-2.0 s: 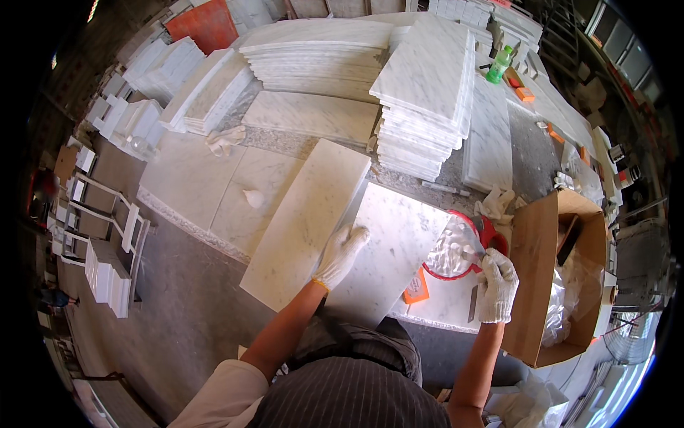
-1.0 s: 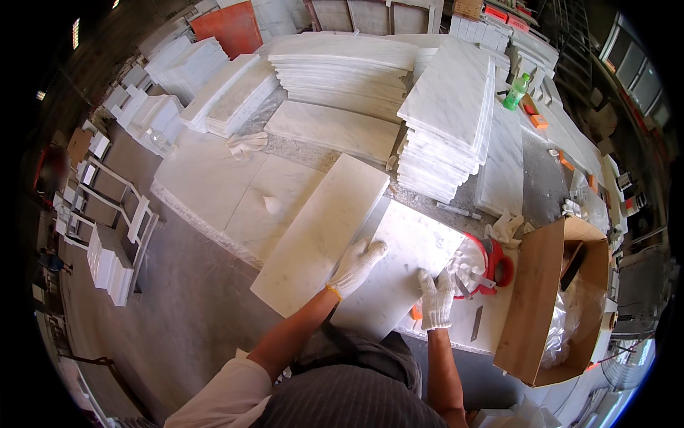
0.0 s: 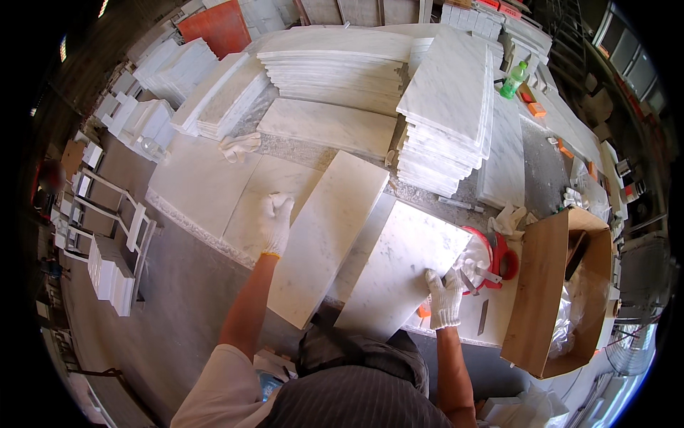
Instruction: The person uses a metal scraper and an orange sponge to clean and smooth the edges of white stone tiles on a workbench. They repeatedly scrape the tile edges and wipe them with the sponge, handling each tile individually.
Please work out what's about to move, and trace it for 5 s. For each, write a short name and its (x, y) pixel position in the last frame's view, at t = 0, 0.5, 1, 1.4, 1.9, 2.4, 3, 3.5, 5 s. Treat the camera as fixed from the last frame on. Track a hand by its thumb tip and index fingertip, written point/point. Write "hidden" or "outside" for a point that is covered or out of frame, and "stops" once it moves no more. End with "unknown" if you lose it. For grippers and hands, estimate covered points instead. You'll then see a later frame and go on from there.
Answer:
small white piping bag: (278, 200) (348, 201) (369, 196) (374, 195) (376, 194) (375, 194) (375, 195) (375, 194) (244, 220)
left hand: (290, 202)/(284, 198) (344, 212)/(340, 190) (359, 201)/(364, 189) (362, 199)/(372, 190) (362, 198)/(376, 191) (364, 199)/(377, 193) (364, 199)/(378, 191) (365, 200)/(378, 191) (256, 221)/(251, 216)

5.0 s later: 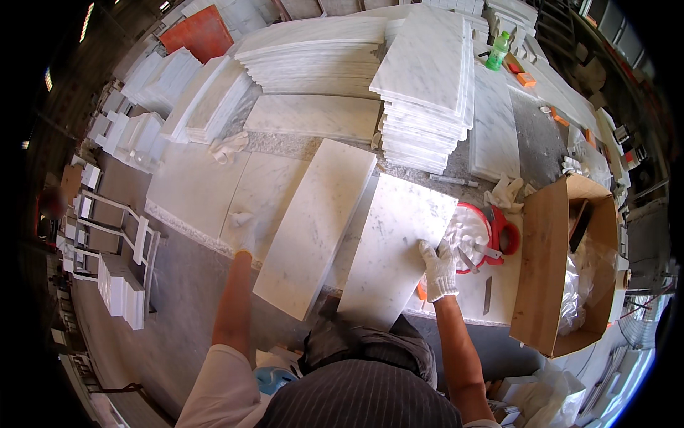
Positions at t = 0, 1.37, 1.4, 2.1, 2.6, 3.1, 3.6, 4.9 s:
white marble tile: (394, 250) (390, 254) (391, 253) (372, 262) (369, 268) (381, 270) (401, 284) (401, 282)
flat metal scraper: (466, 259) (466, 259) (466, 259) (467, 256) (455, 252) (486, 230) (471, 226) (467, 225)
left hand: (252, 218)/(247, 214) (363, 246)/(365, 247) (362, 246)/(365, 246) (343, 242)/(341, 246) (342, 250)/(338, 249) (355, 252)/(355, 257) (383, 262)/(371, 276) (384, 262)/(367, 277)
right hand: (420, 244)/(424, 236) (469, 282)/(488, 270) (472, 285)/(493, 275) (474, 267)/(476, 261) (462, 258)/(462, 253) (497, 245)/(494, 239) (483, 238)/(482, 232) (479, 238)/(480, 231)

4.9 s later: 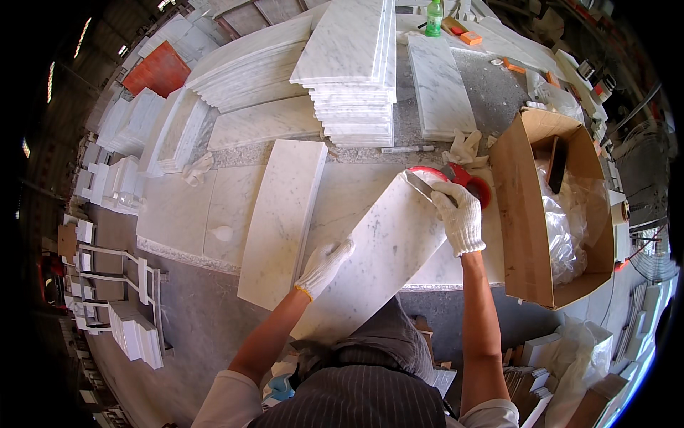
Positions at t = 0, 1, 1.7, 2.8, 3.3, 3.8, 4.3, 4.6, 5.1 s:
white marble tile: (373, 260) (375, 263) (375, 263) (376, 225) (303, 263) (300, 285) (302, 287) (305, 294) (302, 281)
flat metal scraper: (421, 186) (424, 187) (423, 189) (508, 178) (434, 228) (418, 227) (399, 226) stops
small white piping bag: (222, 233) (222, 233) (222, 233) (222, 233) (222, 233) (222, 233) (222, 233) (229, 236) (277, 216)
left hand: (349, 243)/(339, 261) (352, 246)/(343, 263) (354, 247)/(345, 263) (353, 193)/(348, 209) (272, 244)/(278, 253) (280, 268)/(286, 268) (292, 254)/(299, 253) (301, 259)/(306, 264) (289, 255)/(293, 265)
right hand: (436, 197)/(436, 189) (439, 197)/(440, 189) (442, 200)/(441, 191) (511, 204)/(515, 195) (445, 235)/(446, 231) (385, 222)/(390, 202) (242, 233)/(233, 221) (235, 238)/(231, 226) (285, 232)/(287, 213)

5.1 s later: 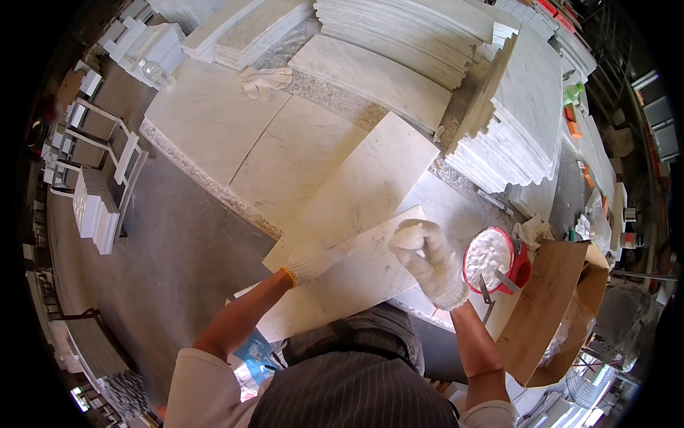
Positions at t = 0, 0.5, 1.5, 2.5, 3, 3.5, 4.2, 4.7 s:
white marble tile: (347, 278) (353, 277) (352, 276) (352, 276) (351, 275) (352, 276) (340, 263) (340, 249)
small white piping bag: (407, 238) (442, 251) (441, 241) (448, 243) (460, 210) (455, 206) stops
left hand: (350, 249)/(339, 252) (349, 249)/(342, 244) (345, 250)/(337, 244) (350, 248)/(339, 250) (351, 250)/(339, 251) (351, 250)/(342, 246) (343, 236)/(328, 237) (356, 223)/(341, 215)
right hand: (400, 255)/(403, 228) (445, 261)/(447, 239) (442, 244)/(443, 226) (450, 244)/(453, 226) (456, 210)/(461, 202) (460, 212)/(480, 198) (418, 274)/(429, 260) (395, 291)/(393, 289)

